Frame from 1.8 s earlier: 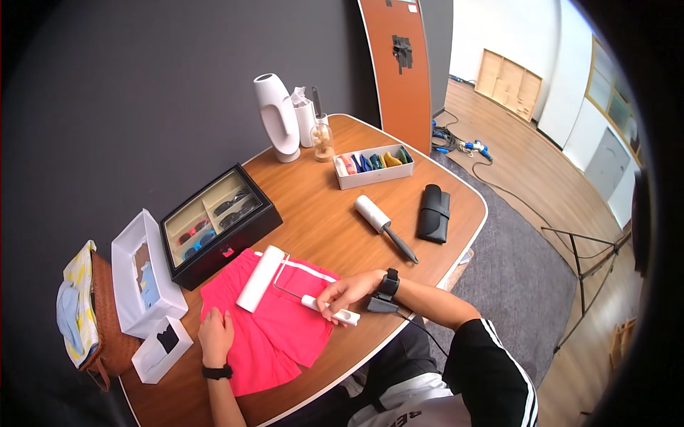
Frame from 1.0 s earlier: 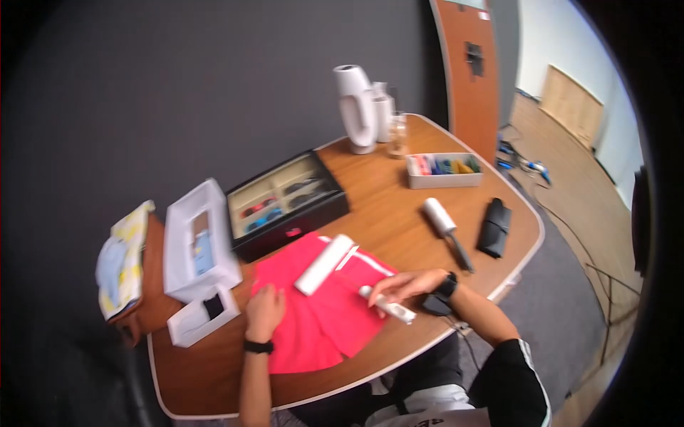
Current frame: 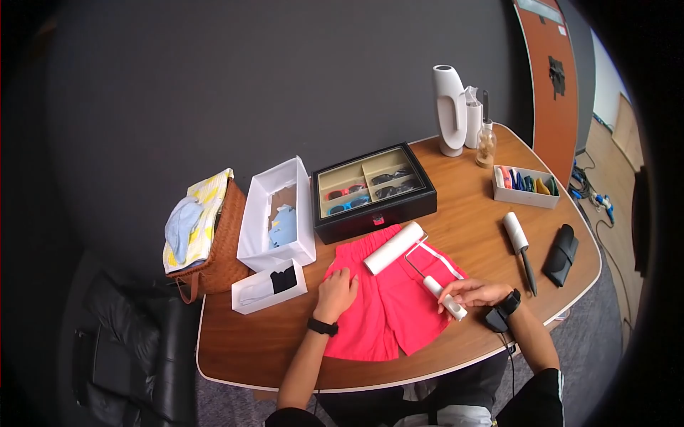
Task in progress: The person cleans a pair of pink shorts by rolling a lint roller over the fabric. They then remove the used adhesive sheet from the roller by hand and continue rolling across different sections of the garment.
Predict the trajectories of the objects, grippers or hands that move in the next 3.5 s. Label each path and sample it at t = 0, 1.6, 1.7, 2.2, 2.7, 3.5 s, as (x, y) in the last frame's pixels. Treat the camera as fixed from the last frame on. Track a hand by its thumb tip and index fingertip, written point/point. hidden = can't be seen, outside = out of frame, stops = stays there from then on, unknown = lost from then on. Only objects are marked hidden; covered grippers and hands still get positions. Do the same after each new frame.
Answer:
right hand: (456, 301)/(440, 301) (454, 308)/(440, 312) (454, 308)/(439, 313) (456, 311)/(442, 316) (453, 308)/(439, 311) (445, 318)/(435, 314)

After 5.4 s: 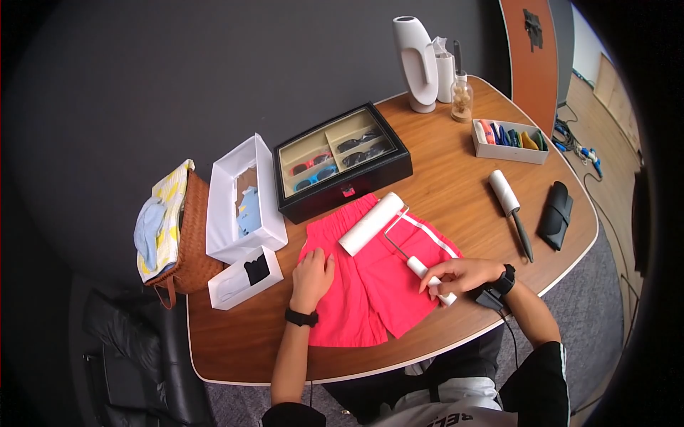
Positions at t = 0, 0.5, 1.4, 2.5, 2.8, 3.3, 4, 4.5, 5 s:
large white lint roller: (371, 224) (372, 224) (425, 283) (386, 238) stops
right hand: (438, 293)/(421, 293) (439, 294)/(422, 293) (498, 350)/(481, 350) (453, 306)/(446, 290) (464, 303)/(457, 288) stops

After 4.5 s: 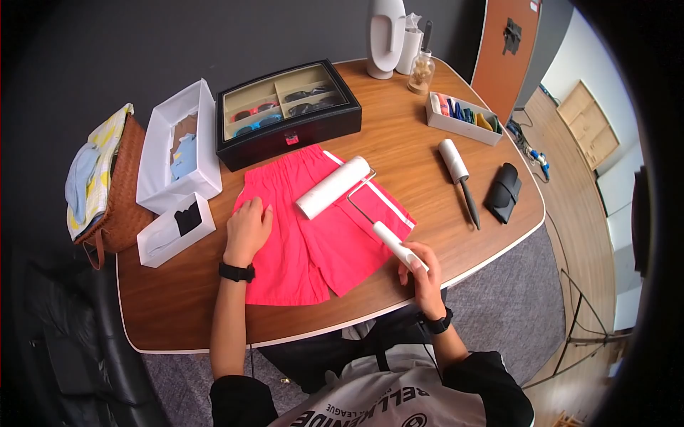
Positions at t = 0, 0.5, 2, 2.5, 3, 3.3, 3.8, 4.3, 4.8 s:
right hand: (413, 258)/(404, 244) (410, 258)/(402, 245) (399, 258)/(395, 245) unknown

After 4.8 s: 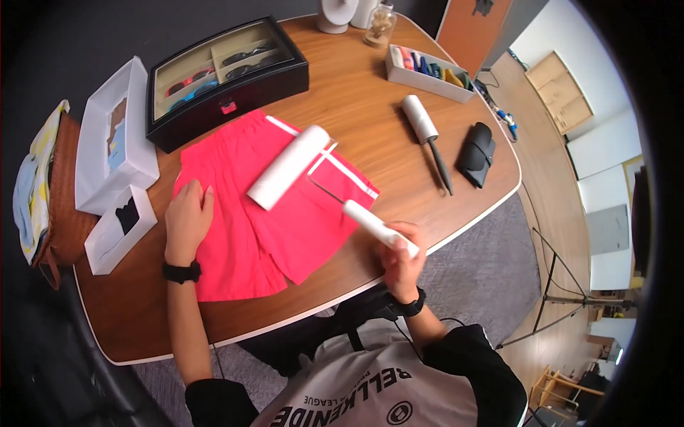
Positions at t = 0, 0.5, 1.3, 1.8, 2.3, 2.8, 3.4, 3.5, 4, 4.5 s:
large white lint roller: (289, 168) (293, 171) (274, 162) (300, 181) (308, 189) (279, 169) (289, 178) (259, 156) (250, 148) (249, 151)
right hand: (396, 237)/(388, 225) (405, 242)/(396, 226) (379, 233)/(373, 215) (400, 245)/(394, 228) (399, 249)/(395, 230) (357, 247)/(361, 222) (385, 245)/(382, 225) (360, 241)/(358, 216) (354, 241)/(352, 231) (344, 239)/(343, 219)

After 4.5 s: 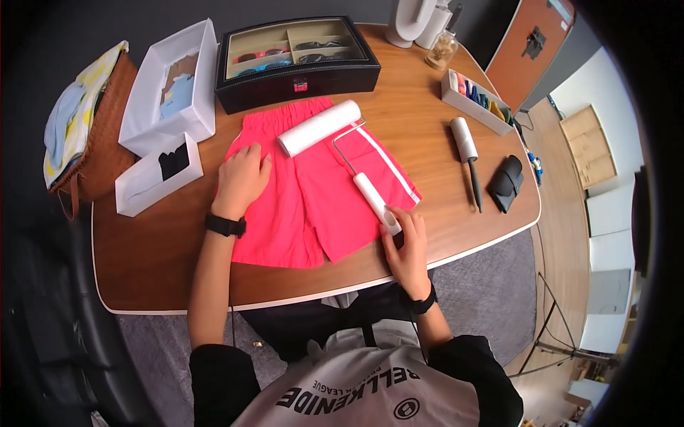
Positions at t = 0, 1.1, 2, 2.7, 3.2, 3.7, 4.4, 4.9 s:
large white lint roller: (320, 128) (363, 179) (330, 140) (331, 143) (316, 123) (320, 130) (324, 132) (329, 134)
right hand: (387, 228)/(391, 208) (445, 250)/(442, 236) (404, 231)/(411, 213) (403, 241)/(413, 220) (371, 237)/(377, 215) (368, 238)/(374, 211) (387, 225)/(397, 205) (388, 224)/(395, 205)

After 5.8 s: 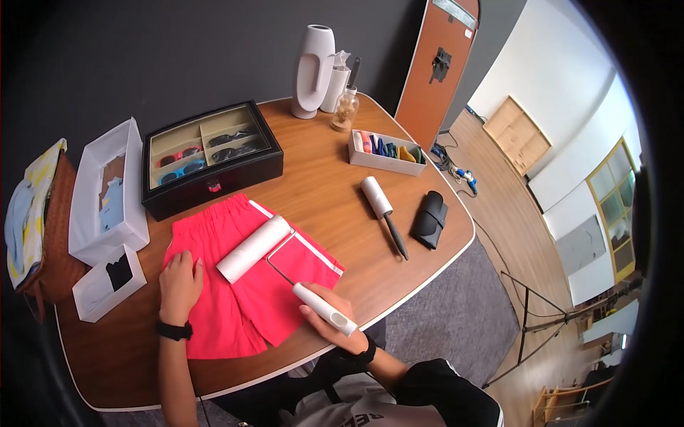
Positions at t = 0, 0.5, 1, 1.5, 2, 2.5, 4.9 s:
large white lint roller: (254, 249) (276, 270) (282, 278) (267, 267) (266, 268) (269, 268) (285, 278)
right hand: (305, 305)/(307, 288) (318, 311)/(322, 297) (321, 309)/(321, 305) (293, 314)/(294, 295) (293, 314)/(295, 295) (297, 316)/(299, 303) (311, 314)/(314, 318)

